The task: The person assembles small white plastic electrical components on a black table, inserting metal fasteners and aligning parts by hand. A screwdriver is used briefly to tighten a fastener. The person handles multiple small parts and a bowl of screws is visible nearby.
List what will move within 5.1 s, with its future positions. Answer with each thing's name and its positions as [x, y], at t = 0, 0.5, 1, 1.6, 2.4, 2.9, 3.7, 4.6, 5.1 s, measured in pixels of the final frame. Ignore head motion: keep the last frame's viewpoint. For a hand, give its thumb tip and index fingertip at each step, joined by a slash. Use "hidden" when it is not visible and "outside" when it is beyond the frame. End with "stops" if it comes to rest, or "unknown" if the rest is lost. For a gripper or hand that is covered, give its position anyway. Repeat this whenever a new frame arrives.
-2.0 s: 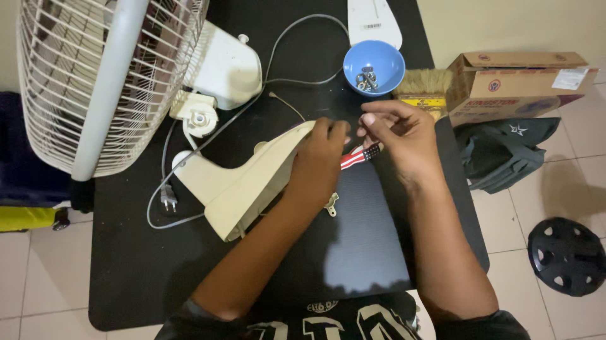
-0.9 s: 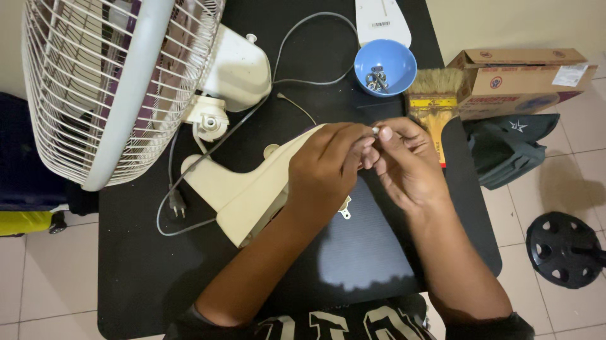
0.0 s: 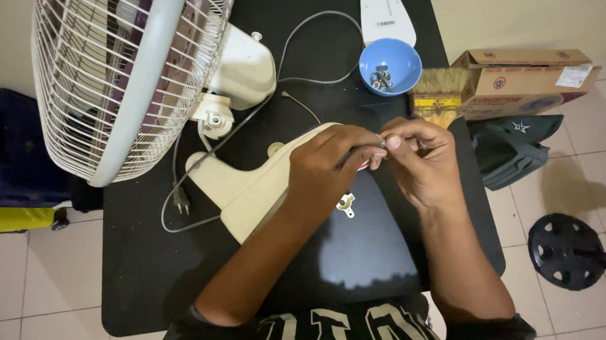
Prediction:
small white square switch piece: [383, 144] [382, 141] [380, 140] [394, 132] [379, 132] [373, 150] [361, 157] [361, 167] hidden
cream plastic switch housing with screw tabs: [347, 203] [347, 203] [347, 203] [347, 203] [362, 200] [363, 163] [353, 165] [352, 170] [345, 168]
left hand: [375, 148]/[373, 140] [374, 149]/[373, 138] [370, 141]/[369, 131] [362, 143]/[365, 134] [357, 212]/[354, 193] [371, 172]/[357, 146] [366, 185]/[353, 157] [359, 188]/[349, 162] [357, 185]/[344, 152]
right hand: [391, 140]/[389, 138] [391, 140]/[386, 138] [386, 143]/[384, 127] [399, 133]/[397, 128] [383, 131]/[380, 131] [375, 151]/[376, 142] [363, 162]/[369, 152] [362, 172]/[369, 158] [354, 165]/[355, 154]

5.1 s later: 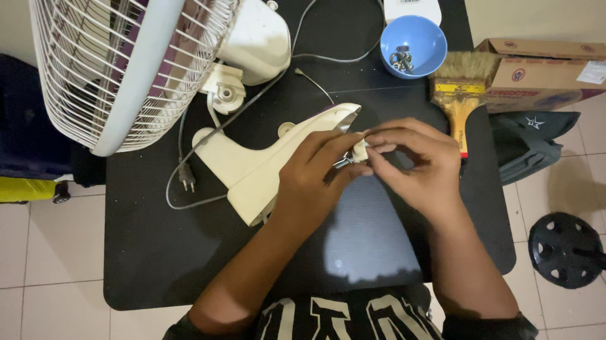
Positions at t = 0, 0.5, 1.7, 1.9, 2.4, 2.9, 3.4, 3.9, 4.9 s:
small white square switch piece: hidden hidden [393, 100] [387, 103] [361, 128] [371, 128] [369, 140] [363, 149] [362, 152]
cream plastic switch housing with screw tabs: [360, 151] [354, 137] [367, 189] [367, 192] [359, 199] stops
left hand: [370, 170]/[359, 134] [355, 155]/[355, 126] [366, 188]/[375, 176] [351, 193]/[364, 186] [374, 156]/[357, 130] [359, 150]/[357, 137] [349, 146]/[352, 132] [354, 151]/[352, 141] [346, 157]/[353, 145]
right hand: [368, 149]/[370, 137] [356, 143]/[353, 134] [403, 102]/[397, 95] [397, 106]/[392, 98] [371, 129]/[367, 124] [379, 130]/[379, 122] [369, 147]/[368, 134] [367, 151]/[369, 139] [369, 157]/[371, 145]

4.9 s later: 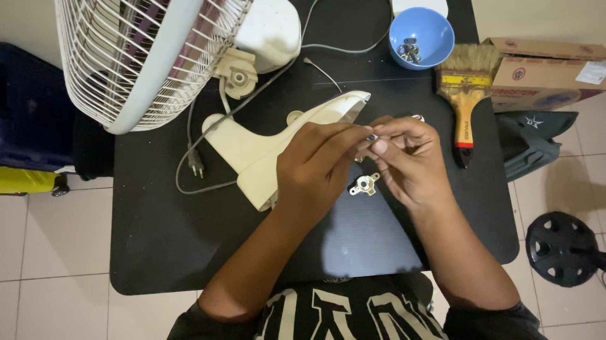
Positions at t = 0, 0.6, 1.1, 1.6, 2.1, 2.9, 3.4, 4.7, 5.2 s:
small white square switch piece: [372, 138] [370, 139] [419, 114] [427, 109] [414, 122] [387, 138] [380, 144] [372, 140] [371, 141]
cream plastic switch housing with screw tabs: [365, 185] [365, 185] [371, 184] [377, 183] [367, 136] [358, 128] [350, 129] [362, 128] [368, 129]
left hand: [357, 142]/[365, 128] [359, 142]/[361, 125] [379, 172]/[373, 174] [372, 187]/[379, 168] [366, 153]/[373, 113] [351, 145]/[363, 104] [352, 145]/[353, 108] [348, 138]/[363, 108] [352, 142]/[370, 112]
right hand: [377, 145]/[380, 132] [381, 143]/[377, 136] [428, 120]/[425, 119] [434, 116]/[432, 111] [422, 125]/[420, 120] [394, 140]/[395, 134] [389, 147]/[388, 140] [381, 145]/[379, 136] [379, 141]/[372, 127]

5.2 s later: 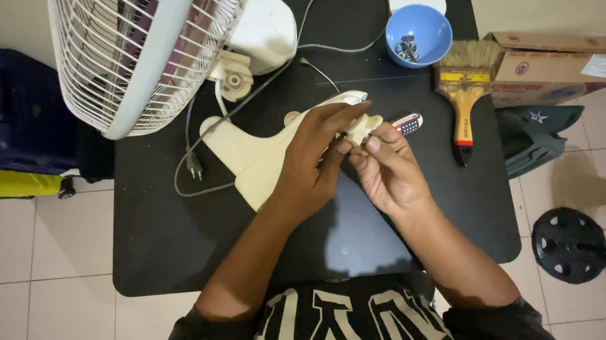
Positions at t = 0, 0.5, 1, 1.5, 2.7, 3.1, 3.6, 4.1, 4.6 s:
left hand: [344, 141]/[361, 111] [347, 137]/[361, 108] [349, 135]/[362, 102] [351, 131]/[361, 100] [355, 135]/[368, 109] [352, 137]/[361, 114] [356, 137]/[368, 112] [360, 145]/[366, 112] [356, 146]/[367, 122]
right hand: [374, 140]/[366, 125] [370, 140]/[365, 130] [366, 143]/[361, 135] [366, 141]/[362, 129] [369, 138]/[376, 127] [359, 147]/[372, 128] [367, 143]/[380, 130] [365, 144]/[375, 132] [368, 147]/[377, 136]

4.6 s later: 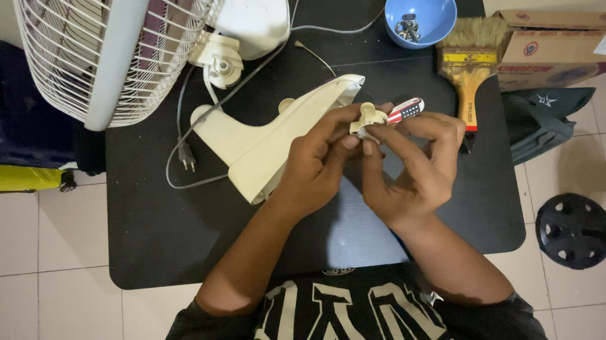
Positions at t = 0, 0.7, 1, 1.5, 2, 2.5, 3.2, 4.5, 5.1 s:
cream plastic switch housing with screw tabs: [368, 119] [370, 120] [369, 123] [365, 123] [371, 132] [375, 135] [372, 134] [364, 138] [368, 136]
left hand: [355, 136]/[366, 109] [356, 137]/[363, 104] [347, 143]/[369, 107] [347, 139]/[361, 108] [356, 143]/[365, 115] [352, 148]/[369, 117] [361, 146]/[367, 114] [347, 145]/[355, 122] [358, 148]/[361, 122]
right hand: [366, 137]/[376, 125] [365, 140]/[374, 131] [365, 145]/[370, 140] [363, 147]/[367, 137] [367, 147]/[376, 142] [369, 153]/[378, 146] [367, 154]/[375, 142] [367, 156]/[373, 142] [364, 151]/[373, 149]

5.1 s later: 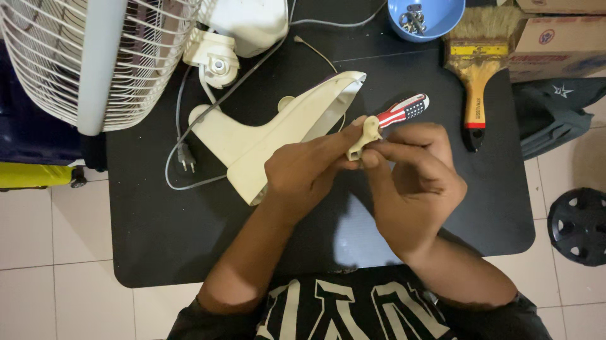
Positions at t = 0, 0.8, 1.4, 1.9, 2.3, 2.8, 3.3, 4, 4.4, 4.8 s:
cream plastic switch housing with screw tabs: [365, 137] [366, 143] [365, 137] [362, 138] [360, 136] [360, 147] [359, 147] [357, 146] [357, 150] [355, 142]
left hand: [355, 149]/[356, 123] [361, 155]/[360, 128] [358, 154]/[358, 121] [356, 149]/[349, 122] [354, 157]/[344, 133] [349, 158]/[342, 158] [352, 174]/[357, 163] [348, 169]/[357, 153] [350, 169]/[343, 150] [349, 170]/[358, 144]
right hand: [362, 153]/[370, 150] [372, 158]/[373, 146] [366, 160]/[371, 142] [364, 153]/[366, 150] [366, 167]/[368, 146] [363, 160]/[366, 153] [363, 167]/[367, 160] [369, 170]/[366, 151] [366, 166]/[361, 149] [377, 159]/[370, 145]

